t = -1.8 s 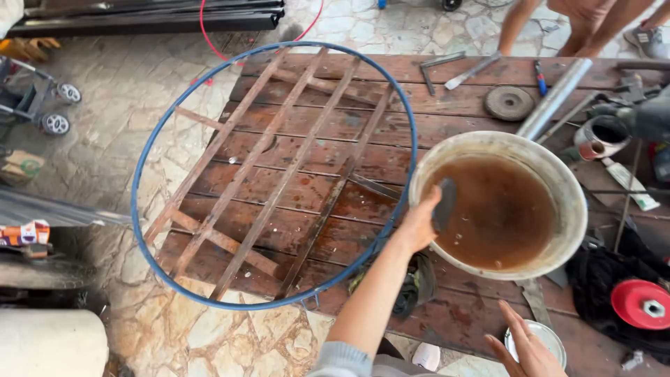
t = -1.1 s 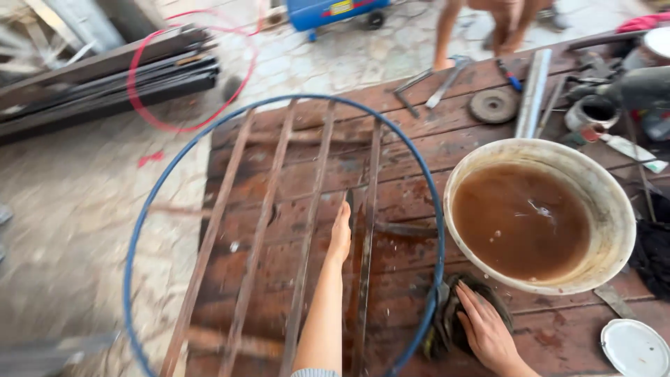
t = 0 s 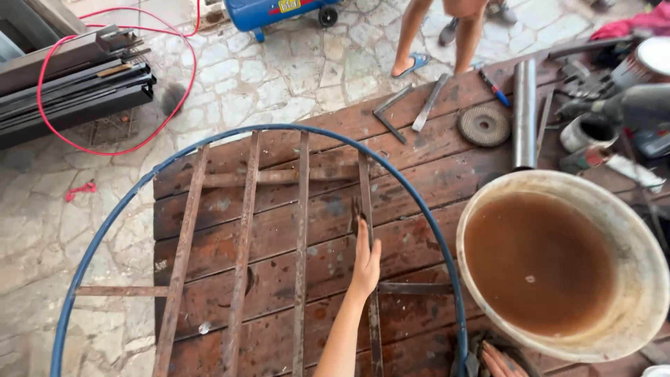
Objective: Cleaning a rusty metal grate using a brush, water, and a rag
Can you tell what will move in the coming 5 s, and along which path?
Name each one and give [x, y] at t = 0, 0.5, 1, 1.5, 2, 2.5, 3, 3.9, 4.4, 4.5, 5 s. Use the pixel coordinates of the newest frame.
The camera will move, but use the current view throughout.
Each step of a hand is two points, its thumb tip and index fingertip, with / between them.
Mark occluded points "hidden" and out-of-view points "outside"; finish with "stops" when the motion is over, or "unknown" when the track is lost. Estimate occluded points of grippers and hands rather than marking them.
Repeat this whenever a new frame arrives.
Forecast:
dark grey scrubbing pad: [357, 218] [358, 210] [358, 210] [360, 204] [367, 236] [369, 269] [369, 314] [375, 339] outside outside outside
left hand: [379, 240]/[362, 217] [370, 221]/[359, 206] [371, 221]/[360, 207] [370, 205]/[360, 194] [374, 240]/[363, 227] [378, 283]/[363, 261] [384, 334]/[364, 306] [378, 350]/[367, 322] outside outside outside
right hand: [490, 368]/[479, 347] outside/[489, 349] outside/[489, 346] [494, 376]/[488, 347] outside/[490, 350] outside/[487, 348] outside/[484, 349] [492, 376]/[488, 349] [493, 376]/[490, 351] stops

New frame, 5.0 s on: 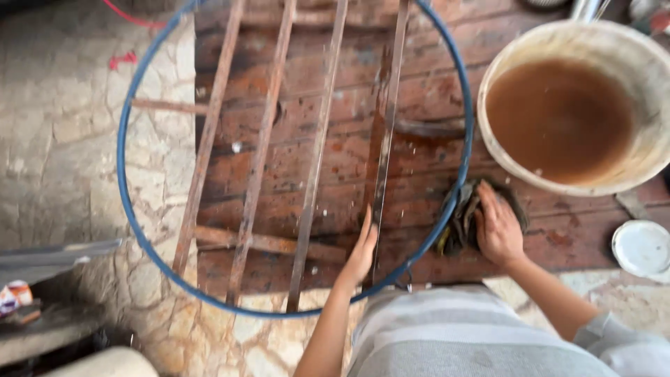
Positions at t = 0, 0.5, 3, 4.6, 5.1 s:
dark grey scrubbing pad: [373, 218] [374, 190] [386, 120] [589, 66] [557, 120]
left hand: [375, 226]/[368, 205] [377, 196]/[372, 178] [395, 123]/[384, 107] [592, 82]/[577, 72] [594, 114]/[555, 114]

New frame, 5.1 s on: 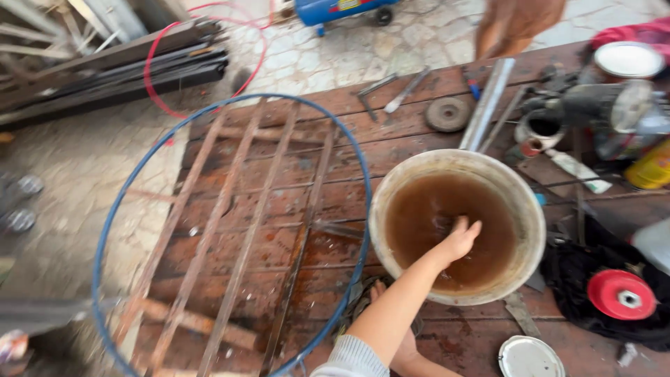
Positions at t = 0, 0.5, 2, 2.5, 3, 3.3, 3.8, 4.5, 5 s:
dark grey scrubbing pad: [459, 223] [429, 225] [317, 165] [329, 139] [316, 160] [313, 182] [312, 192] [320, 170] [312, 189]
left hand: [481, 221]/[463, 217] [425, 206]/[437, 212] [325, 175]/[323, 161] [333, 149]/[327, 133] [315, 163]/[321, 158] [316, 185]/[317, 177] [319, 198]/[317, 186] [327, 167]/[326, 166] [318, 199]/[316, 185]

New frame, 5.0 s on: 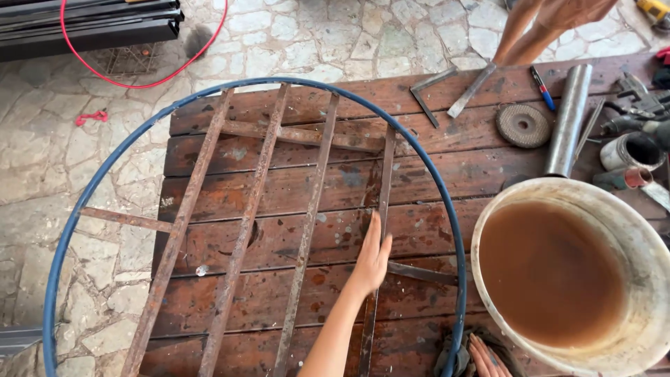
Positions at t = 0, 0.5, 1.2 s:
dark grey scrubbing pad: [375, 220] [376, 239] [375, 220]
left hand: [390, 236]/[376, 212] [384, 248]/[372, 227] [395, 242]/[378, 211]

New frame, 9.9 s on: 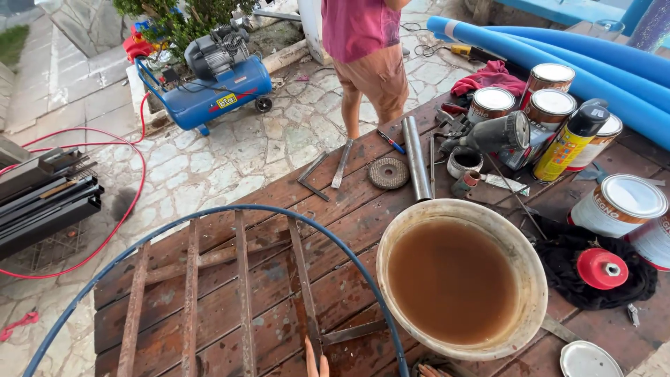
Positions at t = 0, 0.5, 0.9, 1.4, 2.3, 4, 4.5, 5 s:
dark grey scrubbing pad: [304, 294] [307, 306] outside outside [298, 254] [289, 224] [289, 224] [291, 247]

